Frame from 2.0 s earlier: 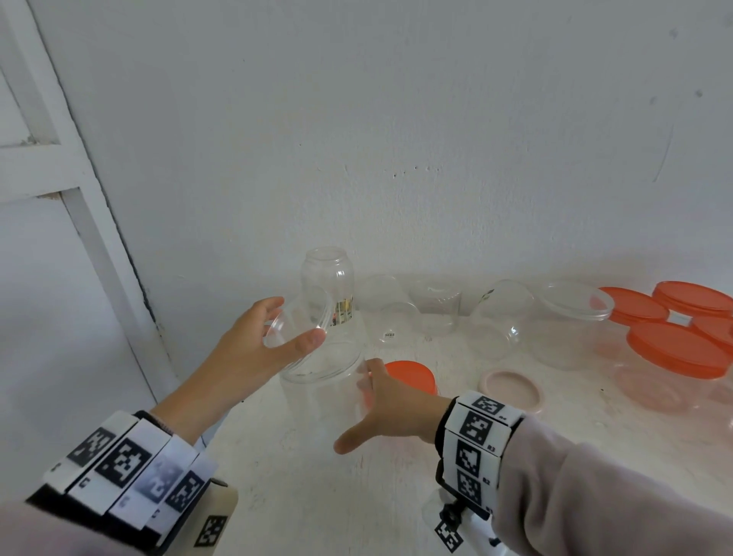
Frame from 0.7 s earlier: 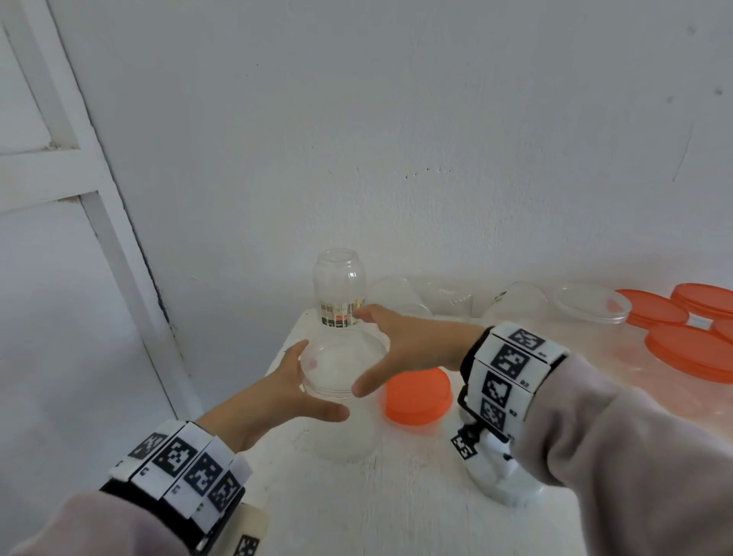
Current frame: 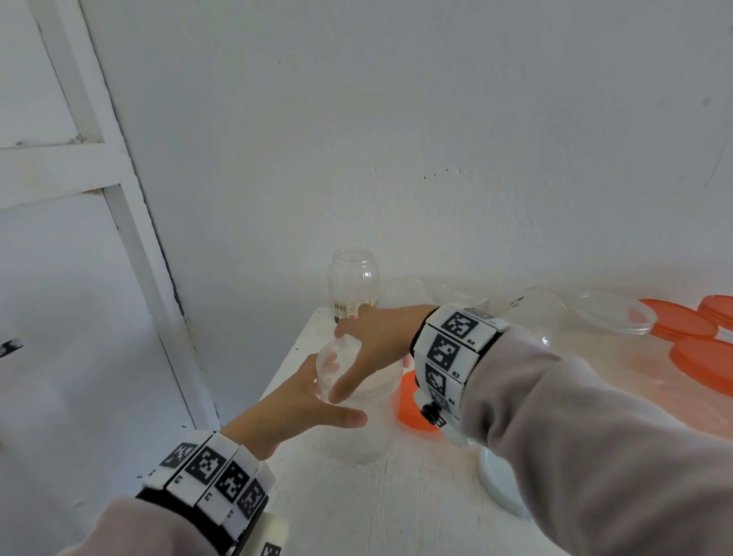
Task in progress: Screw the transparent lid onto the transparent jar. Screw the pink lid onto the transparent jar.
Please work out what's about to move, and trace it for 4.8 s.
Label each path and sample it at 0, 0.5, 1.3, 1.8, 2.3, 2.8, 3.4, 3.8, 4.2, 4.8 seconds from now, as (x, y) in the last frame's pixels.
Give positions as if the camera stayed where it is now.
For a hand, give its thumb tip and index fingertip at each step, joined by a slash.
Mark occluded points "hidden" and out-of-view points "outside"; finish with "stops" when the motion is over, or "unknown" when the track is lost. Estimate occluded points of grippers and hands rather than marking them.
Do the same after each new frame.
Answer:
transparent screw lid: (353, 367) (355, 366) (356, 365) (356, 366) (356, 368) (354, 368) (353, 367) (378, 374) (581, 366) outside
large transparent jar: (357, 418) (359, 420) (359, 419) (359, 420) (359, 420) (359, 422) (363, 424) (374, 431) (527, 391) outside
left hand: (369, 421)/(365, 346) (371, 417)/(358, 344) (374, 412)/(360, 347) (373, 420)/(370, 351) (374, 414)/(356, 345) (372, 420)/(350, 347) (375, 427)/(360, 349) (381, 433)/(363, 353) (404, 422)/(394, 378) (555, 362)/(531, 328)
right hand: (327, 400)/(332, 336) (327, 396)/(329, 336) (332, 396)/(336, 331) (326, 385)/(339, 339) (332, 405)/(319, 340) (323, 397)/(321, 342) (322, 392)/(328, 341) (346, 406)/(355, 335) (550, 400)/(547, 303) outside

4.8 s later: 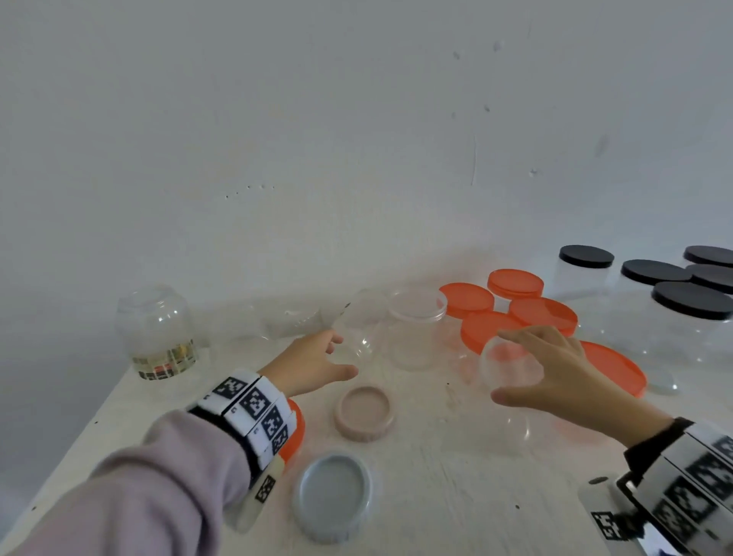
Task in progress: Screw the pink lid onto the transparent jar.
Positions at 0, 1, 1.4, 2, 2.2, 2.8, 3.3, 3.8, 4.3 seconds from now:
pink lid: (365, 413) (365, 399) (290, 376) (241, 374) (243, 369) (252, 359) (260, 334) (275, 322) (285, 323)
tall transparent jar: (362, 327) (362, 327) (362, 327) (343, 334) (349, 327) (342, 352) (339, 354) (346, 360) (354, 365)
left hand: (360, 369)/(345, 337) (381, 422)/(364, 365) (308, 399)/(290, 342) (260, 380)/(240, 340) (263, 361)/(238, 333) (261, 344)/(246, 330) (269, 320)/(239, 310) (284, 308)/(256, 297) (295, 311)/(265, 298)
right hand: (489, 396)/(493, 329) (400, 357)/(398, 306) (365, 363)/(325, 321) (344, 367)/(331, 311) (332, 357)/(345, 293) (354, 361)/(374, 356) (361, 385)/(355, 383) (367, 429)/(371, 366) (376, 437)/(383, 359)

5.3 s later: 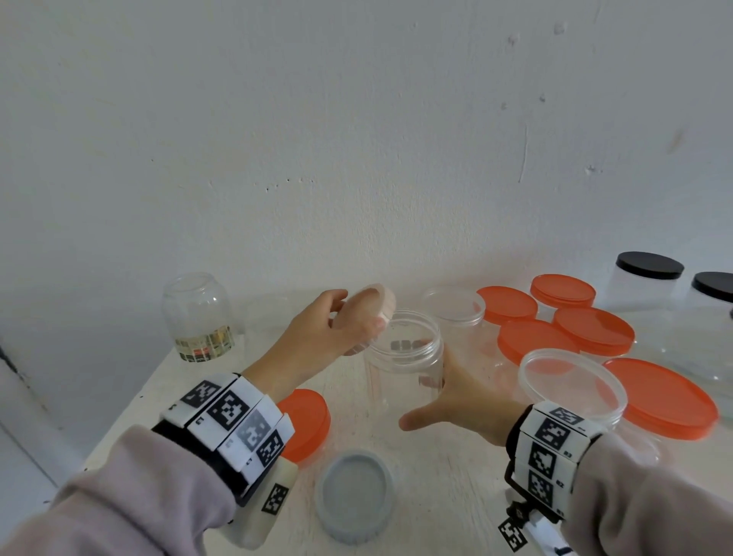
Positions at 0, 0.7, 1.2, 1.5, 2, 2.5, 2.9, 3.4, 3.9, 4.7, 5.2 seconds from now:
pink lid: (365, 318) (408, 334) (403, 333) (400, 337) (400, 333) (402, 338) stops
tall transparent jar: (404, 378) (404, 391) (400, 397) stops
left hand: (384, 319)/(351, 284) (431, 348)/(398, 287) (409, 391)/(381, 315) (416, 392)/(395, 328) (420, 393)/(396, 324) (418, 392)/(399, 331) (419, 394)/(401, 333) (420, 393)/(402, 336) (419, 393)/(402, 336) (420, 393)/(393, 330) (422, 392)/(392, 330)
right hand: (394, 427)/(413, 337) (394, 426)/(409, 339) (411, 378)/(420, 278) (393, 363)/(367, 304) (411, 362)/(356, 318) (364, 356)/(380, 313) (366, 360)/(373, 315) (370, 354)/(369, 316) (372, 360)/(366, 317) (398, 376)/(353, 307) (377, 369)/(362, 314)

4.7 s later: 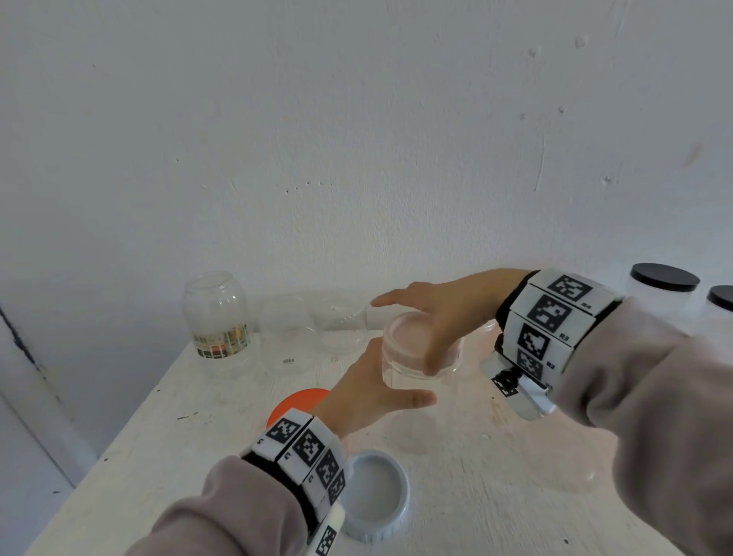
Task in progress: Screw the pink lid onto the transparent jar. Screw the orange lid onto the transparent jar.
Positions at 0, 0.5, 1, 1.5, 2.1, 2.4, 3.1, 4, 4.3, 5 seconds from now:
pink lid: (421, 343) (421, 343) (416, 345) (407, 342) (405, 273) (405, 268) stops
tall transparent jar: (417, 404) (417, 403) (413, 403) (407, 398) (409, 314) (407, 309) stops
orange lid: (301, 413) (301, 413) (301, 413) (301, 413) (311, 394) (306, 365) (264, 329) (289, 357) (344, 369) (457, 370)
short transparent jar: (341, 321) (341, 321) (341, 321) (341, 321) (341, 321) (341, 321) (332, 316) (352, 334) (394, 359) (416, 403)
left hand: (438, 396)/(411, 333) (440, 395)/(410, 333) (437, 397)/(410, 344) (359, 426)/(339, 363) (343, 438)/(323, 378) (335, 410)/(313, 356) (294, 381)/(278, 348) (315, 373)/(288, 334) (344, 363)/(323, 338) (422, 356)/(387, 341)
right hand: (418, 378)/(372, 309) (397, 370)/(380, 316) (390, 360)/(383, 311) (380, 365)/(377, 312) (380, 291)/(401, 260) (386, 276)/(404, 263) (317, 316)/(331, 291) (343, 359)/(363, 292) (383, 381)/(397, 321) (415, 439)/(428, 377)

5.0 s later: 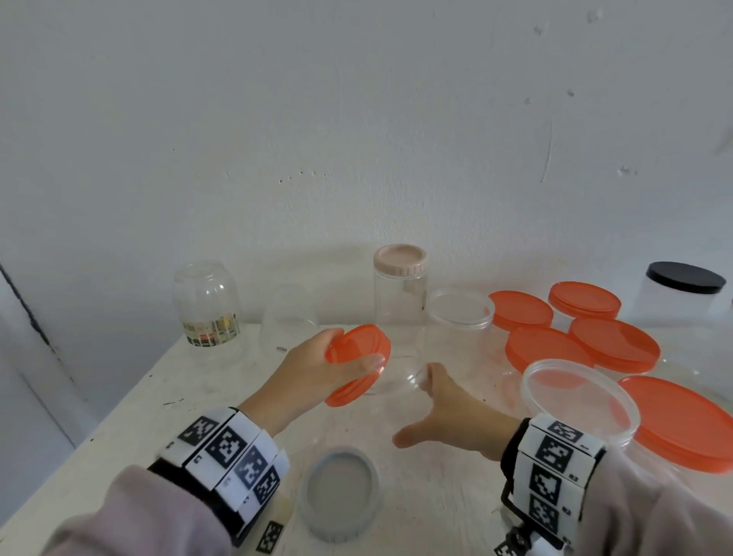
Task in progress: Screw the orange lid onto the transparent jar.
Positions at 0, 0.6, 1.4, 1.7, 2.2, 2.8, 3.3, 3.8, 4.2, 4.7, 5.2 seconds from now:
orange lid: (356, 365) (410, 377) (395, 380) (396, 383) stops
short transparent jar: (395, 401) (407, 418) (394, 422) (394, 423) stops
left hand: (392, 352)/(362, 335) (437, 400)/(406, 340) (393, 439)/(376, 365) (397, 435)/(375, 362) (398, 437)/(374, 365) (397, 437)/(373, 363) (396, 436)/(373, 366) (397, 437)/(372, 362) (397, 439)/(376, 369) stops
right hand: (390, 439)/(413, 375) (399, 443)/(417, 373) (383, 417)/(368, 339) (389, 425)/(361, 350) (377, 416)/(359, 351) (371, 411)/(354, 354) (381, 421)/(356, 354) (372, 418)/(353, 351) (354, 393)/(381, 344) (352, 407)/(375, 347) (353, 407)/(374, 349)

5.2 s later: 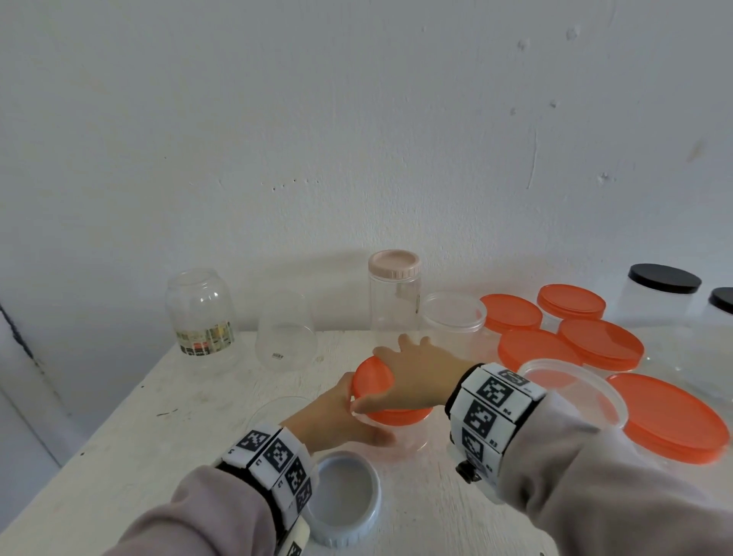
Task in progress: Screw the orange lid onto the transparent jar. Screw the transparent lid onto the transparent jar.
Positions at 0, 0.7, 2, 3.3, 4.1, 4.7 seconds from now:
orange lid: (392, 390) (393, 390) (391, 391) (391, 387) (447, 371) (447, 371)
short transparent jar: (392, 431) (393, 432) (389, 434) (387, 432) (392, 411) (396, 397)
thin transparent lid: (282, 421) (282, 421) (282, 421) (274, 419) (228, 391) (172, 386)
left hand: (395, 440)/(372, 372) (395, 439)/(371, 371) (392, 441)/(370, 373) (329, 447)/(315, 385) (263, 407)/(263, 358) (212, 385)/(214, 346)
right hand: (351, 411)/(369, 354) (363, 419)/(368, 351) (368, 419)/(364, 356) (361, 407)/(378, 359) (307, 335)/(335, 310) (259, 330)/(307, 318)

